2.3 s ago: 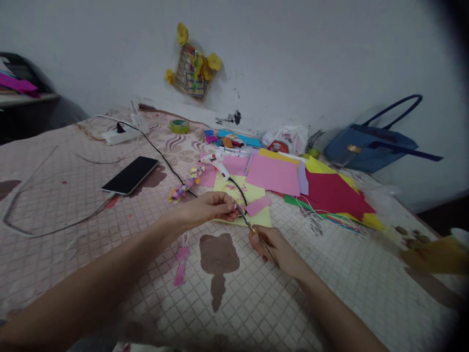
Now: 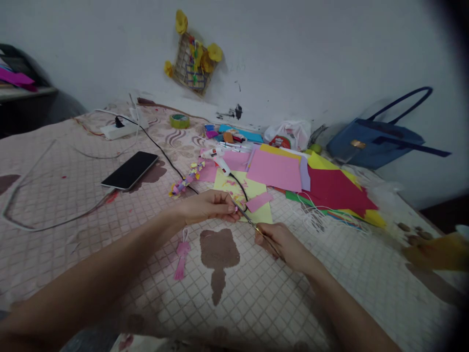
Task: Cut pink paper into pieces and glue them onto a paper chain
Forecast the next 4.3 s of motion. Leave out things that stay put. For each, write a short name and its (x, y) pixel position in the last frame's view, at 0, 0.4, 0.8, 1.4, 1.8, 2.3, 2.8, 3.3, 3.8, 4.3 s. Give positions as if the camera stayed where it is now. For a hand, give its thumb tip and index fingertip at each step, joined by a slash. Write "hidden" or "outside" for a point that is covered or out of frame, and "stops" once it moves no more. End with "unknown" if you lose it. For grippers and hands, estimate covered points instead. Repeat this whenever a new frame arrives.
gold-handled scissors: (258, 230) (258, 229) (257, 228) (258, 227) (257, 227) (257, 230) (257, 230) (260, 232) (261, 212) (257, 208)
small pink paper piece: (237, 208) (238, 207) (239, 206) (240, 206) (239, 205) (238, 208) (237, 210) (238, 211) (242, 215) (244, 220)
left hand: (237, 211)/(235, 212) (240, 210)/(236, 210) (241, 209)/(237, 210) (243, 209)/(237, 210) (242, 209)/(237, 210) (239, 212)/(236, 212) (238, 212)/(235, 213) (239, 215)/(236, 215) (243, 217)/(240, 219) (249, 224)/(244, 226)
right hand: (252, 235)/(265, 248) (253, 234)/(265, 247) (253, 232)/(266, 247) (252, 231)/(266, 247) (251, 233)/(264, 247) (251, 236)/(261, 248) (253, 237)/(266, 249) (254, 239)/(271, 247) (253, 220)/(259, 231) (245, 221)/(248, 220)

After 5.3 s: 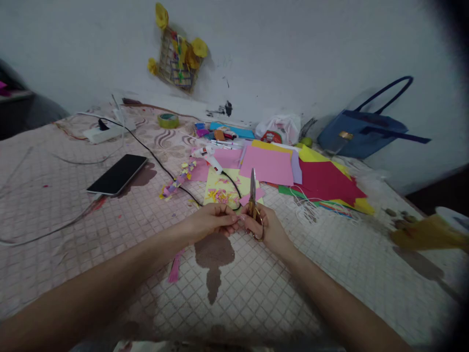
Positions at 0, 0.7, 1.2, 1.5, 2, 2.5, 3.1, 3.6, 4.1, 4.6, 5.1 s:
gold-handled scissors: (254, 204) (253, 203) (254, 208) (256, 224) (255, 232) (255, 231) (255, 232) (255, 230) (255, 230) (257, 233) (258, 236)
small pink paper piece: (240, 217) (239, 216) (235, 211) (230, 201) (229, 201) (228, 202) (229, 202) (229, 202) (227, 201) (228, 206) (227, 210)
left hand: (241, 220)/(237, 224) (242, 218)/(236, 220) (237, 212)/(234, 216) (231, 200)/(229, 205) (232, 201)/(228, 204) (232, 200)/(228, 205) (232, 201)/(227, 204) (232, 202)/(227, 204) (231, 201)/(226, 203) (230, 206)/(228, 207) (228, 210)/(227, 210)
right hand: (239, 216)/(243, 218) (242, 214)/(244, 218) (251, 212)/(248, 226) (253, 229)/(258, 246) (249, 239)/(265, 250) (248, 237)/(266, 249) (248, 237)/(263, 249) (250, 237)/(263, 245) (249, 235)/(263, 243) (257, 237)/(265, 253) (256, 239)/(267, 255)

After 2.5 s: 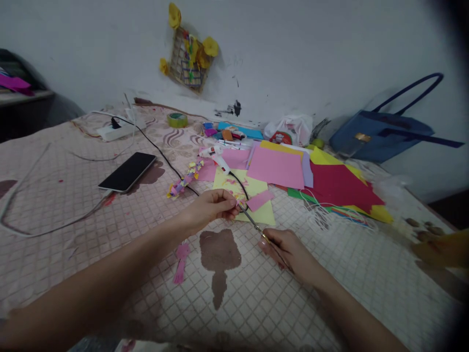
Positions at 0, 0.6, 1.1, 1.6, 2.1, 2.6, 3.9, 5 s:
gold-handled scissors: (264, 236) (264, 236) (263, 234) (263, 233) (266, 238) (267, 241) (266, 245) (265, 247)
small pink paper piece: (237, 203) (237, 204) (237, 204) (236, 203) (236, 208) (235, 212) (233, 217) (233, 219)
left hand: (240, 202)/(236, 206) (241, 203)/(235, 205) (241, 204)/(235, 206) (240, 203)/(234, 204) (238, 208)/(236, 209) (237, 212)/(235, 212) (235, 218)/(235, 217) (235, 220)/(234, 218)
right hand: (257, 242)/(275, 255) (256, 242)/(271, 254) (257, 241)/(271, 250) (257, 239)/(271, 248) (266, 242)/(274, 260) (265, 244)/(275, 262) (259, 256)/(281, 263) (258, 258)/(280, 266)

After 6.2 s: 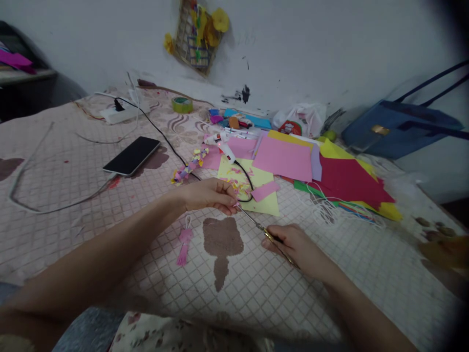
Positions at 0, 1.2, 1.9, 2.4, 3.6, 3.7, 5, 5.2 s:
gold-handled scissors: (267, 234) (267, 231) (268, 228) (267, 230) (293, 201) stops
small pink paper piece: (237, 203) (240, 197) (240, 197) (240, 197) (243, 194) (243, 194) (247, 198) (247, 198)
left hand: (240, 206)/(238, 204) (243, 198)/(238, 198) (243, 197)/(238, 198) (242, 197)/(237, 197) (247, 195)/(240, 197) (246, 195)/(240, 197) (248, 199)/(246, 206) (248, 199)/(247, 205)
right hand: (260, 243)/(280, 250) (261, 235)/(276, 250) (262, 233)/(274, 248) (262, 234)/(277, 249) (248, 194)/(244, 196) (244, 193)/(243, 197) (250, 198)/(249, 202) (251, 198)/(248, 201)

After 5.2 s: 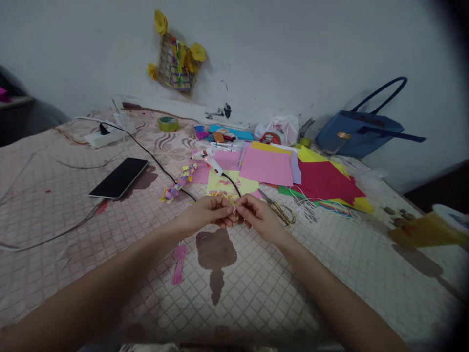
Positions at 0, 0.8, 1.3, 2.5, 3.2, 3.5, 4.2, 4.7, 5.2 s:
left hand: (236, 210)/(235, 216) (238, 213)/(236, 216) (233, 210)/(233, 213) (223, 211)/(224, 212) (232, 214)/(231, 216) (232, 213)/(232, 212) stops
right hand: (238, 209)/(237, 212) (238, 208)/(237, 211) (236, 208)/(236, 211) (234, 221)/(229, 223) (238, 213)/(236, 214) (237, 211)/(238, 214) (237, 209)/(239, 212) (236, 210)/(238, 214) (239, 207)/(239, 210)

